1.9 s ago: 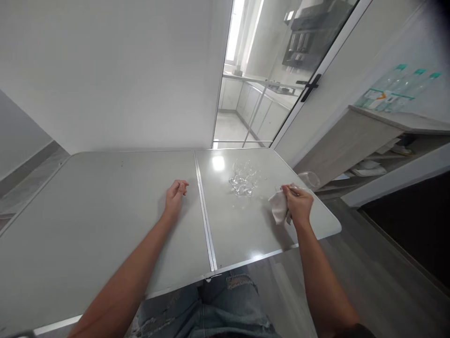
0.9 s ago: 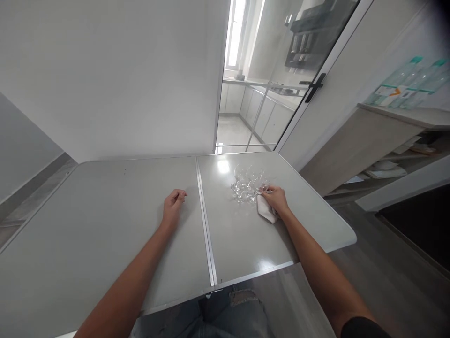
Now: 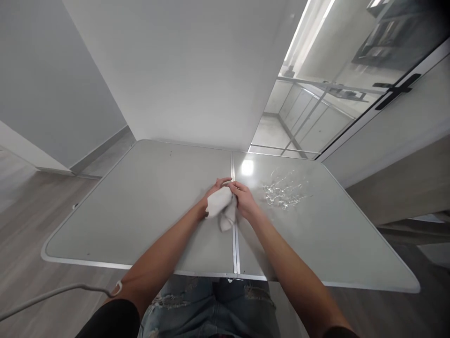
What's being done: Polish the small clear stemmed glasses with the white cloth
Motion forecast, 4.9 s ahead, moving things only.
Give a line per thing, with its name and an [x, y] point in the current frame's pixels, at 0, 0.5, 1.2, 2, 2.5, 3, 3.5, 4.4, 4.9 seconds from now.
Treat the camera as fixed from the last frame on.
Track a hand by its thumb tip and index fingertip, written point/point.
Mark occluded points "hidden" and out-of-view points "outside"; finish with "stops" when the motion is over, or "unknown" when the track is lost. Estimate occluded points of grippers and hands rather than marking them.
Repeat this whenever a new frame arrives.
white cloth: [222, 206] [222, 210] [222, 210] [223, 211] [262, 240] [292, 240] [284, 236] [191, 212] [272, 238]
small clear stemmed glass: [271, 193] [271, 193] [271, 193] [271, 193] [271, 193] [272, 191] [263, 191] [170, 176] [168, 177]
small clear stemmed glass: [285, 199] [285, 199] [285, 199] [285, 199] [285, 199] [291, 201] [292, 201] [189, 175] [184, 175]
left hand: [223, 180]/[231, 182] [227, 184]/[229, 186] [228, 184]/[230, 185] [228, 184]/[229, 186] [232, 191]/[230, 186] [276, 200]/[270, 190] [265, 198]/[265, 197] [172, 182]/[173, 180] [229, 196]/[225, 194]
right hand: [231, 186]/[228, 190] [221, 186]/[219, 188] [221, 185]/[219, 187] [221, 186]/[220, 188] [254, 200]/[252, 202] [286, 204]/[290, 203] [287, 203]/[286, 205] [182, 183]/[184, 186] [278, 205]/[281, 207]

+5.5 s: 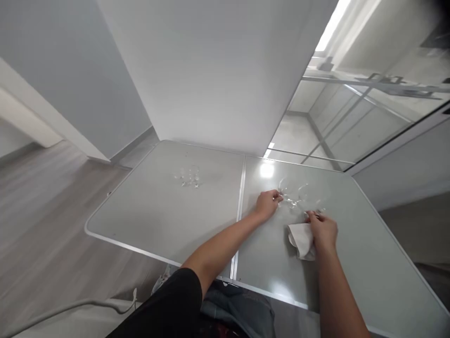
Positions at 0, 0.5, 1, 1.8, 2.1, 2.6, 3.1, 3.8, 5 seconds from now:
white cloth: [302, 240] [216, 245] [187, 230] [282, 220] [234, 224] [208, 221] [233, 228] [236, 234] [258, 196]
small clear stemmed glass: [283, 191] [180, 197] [170, 189] stops
small clear stemmed glass: [317, 210] [217, 208] [187, 189] stops
small clear stemmed glass: [298, 196] [298, 196] [298, 196] [297, 193] [227, 194] [206, 184] [202, 190] stops
left hand: [283, 199]/[283, 200] [183, 204]/[186, 202] [176, 195]/[177, 194] [182, 208]/[179, 216] [182, 208]/[179, 216] [181, 209]/[180, 217] [233, 222]/[231, 217] [227, 208]/[223, 206] [216, 196]/[204, 188]
right hand: [311, 213]/[309, 220] [214, 206]/[214, 209] [181, 199]/[183, 203] [292, 194]/[292, 197] [236, 190]/[234, 194] [203, 192]/[204, 195] [235, 215]/[232, 202] [243, 227]/[249, 216] [268, 193]/[270, 189]

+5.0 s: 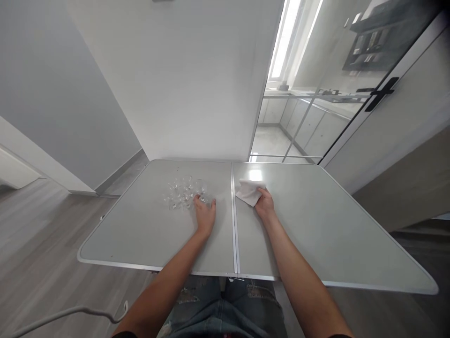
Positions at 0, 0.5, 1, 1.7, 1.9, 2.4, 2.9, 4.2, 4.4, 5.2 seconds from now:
white cloth: [249, 192] [244, 191] [242, 195] [237, 201] [237, 202] [243, 203] [239, 202] [242, 201] [240, 203] [238, 200]
small clear stemmed glass: [202, 195] [226, 192] [230, 203] stops
left hand: [213, 199]/[200, 194] [225, 196]/[220, 188] [227, 208]/[227, 195] [230, 208]/[228, 195] stops

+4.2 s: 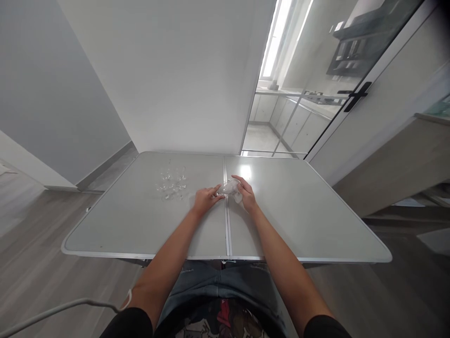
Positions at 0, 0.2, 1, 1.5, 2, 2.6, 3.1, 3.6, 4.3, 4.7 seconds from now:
white cloth: [234, 190] [233, 191] [230, 189] [238, 185] [229, 183] [228, 175] [228, 191] [227, 182] [229, 198] hidden
left hand: [224, 197]/[221, 186] [225, 198]/[222, 186] [225, 197]/[222, 185] [228, 200]/[226, 190] [227, 195]/[224, 201] [224, 191]/[221, 196] [229, 203]/[224, 200] [219, 186]/[218, 191] [225, 201]/[221, 202] [229, 201]/[224, 197]
right hand: [238, 183]/[232, 176] [236, 185]/[231, 175] [235, 185]/[229, 177] [250, 177]/[245, 171] [246, 180]/[235, 173] [223, 197]/[218, 187] [235, 186]/[228, 185] [238, 185]/[232, 177] [230, 194]/[224, 191] unknown

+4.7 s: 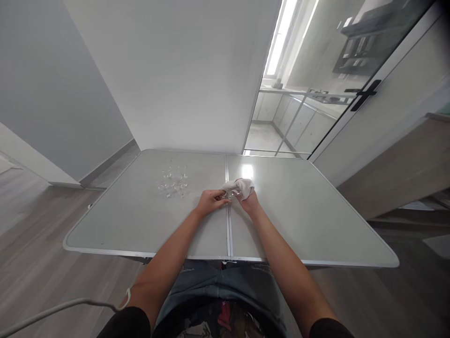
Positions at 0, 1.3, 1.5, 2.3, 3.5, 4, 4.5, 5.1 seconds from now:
white cloth: hidden [232, 181] [230, 195] [232, 193] [233, 192] [235, 184] [231, 186] [226, 195]
small clear stemmed glass: [233, 192] [223, 196] [225, 197] [223, 194] [225, 194] [230, 189] [223, 186] [218, 183]
left hand: [230, 201]/[225, 197] [224, 197]/[222, 198] [227, 200]/[223, 199] [227, 196]/[224, 196] [228, 198]/[221, 199] [228, 195]/[222, 198] [222, 190]/[223, 194] [220, 186]/[213, 188]

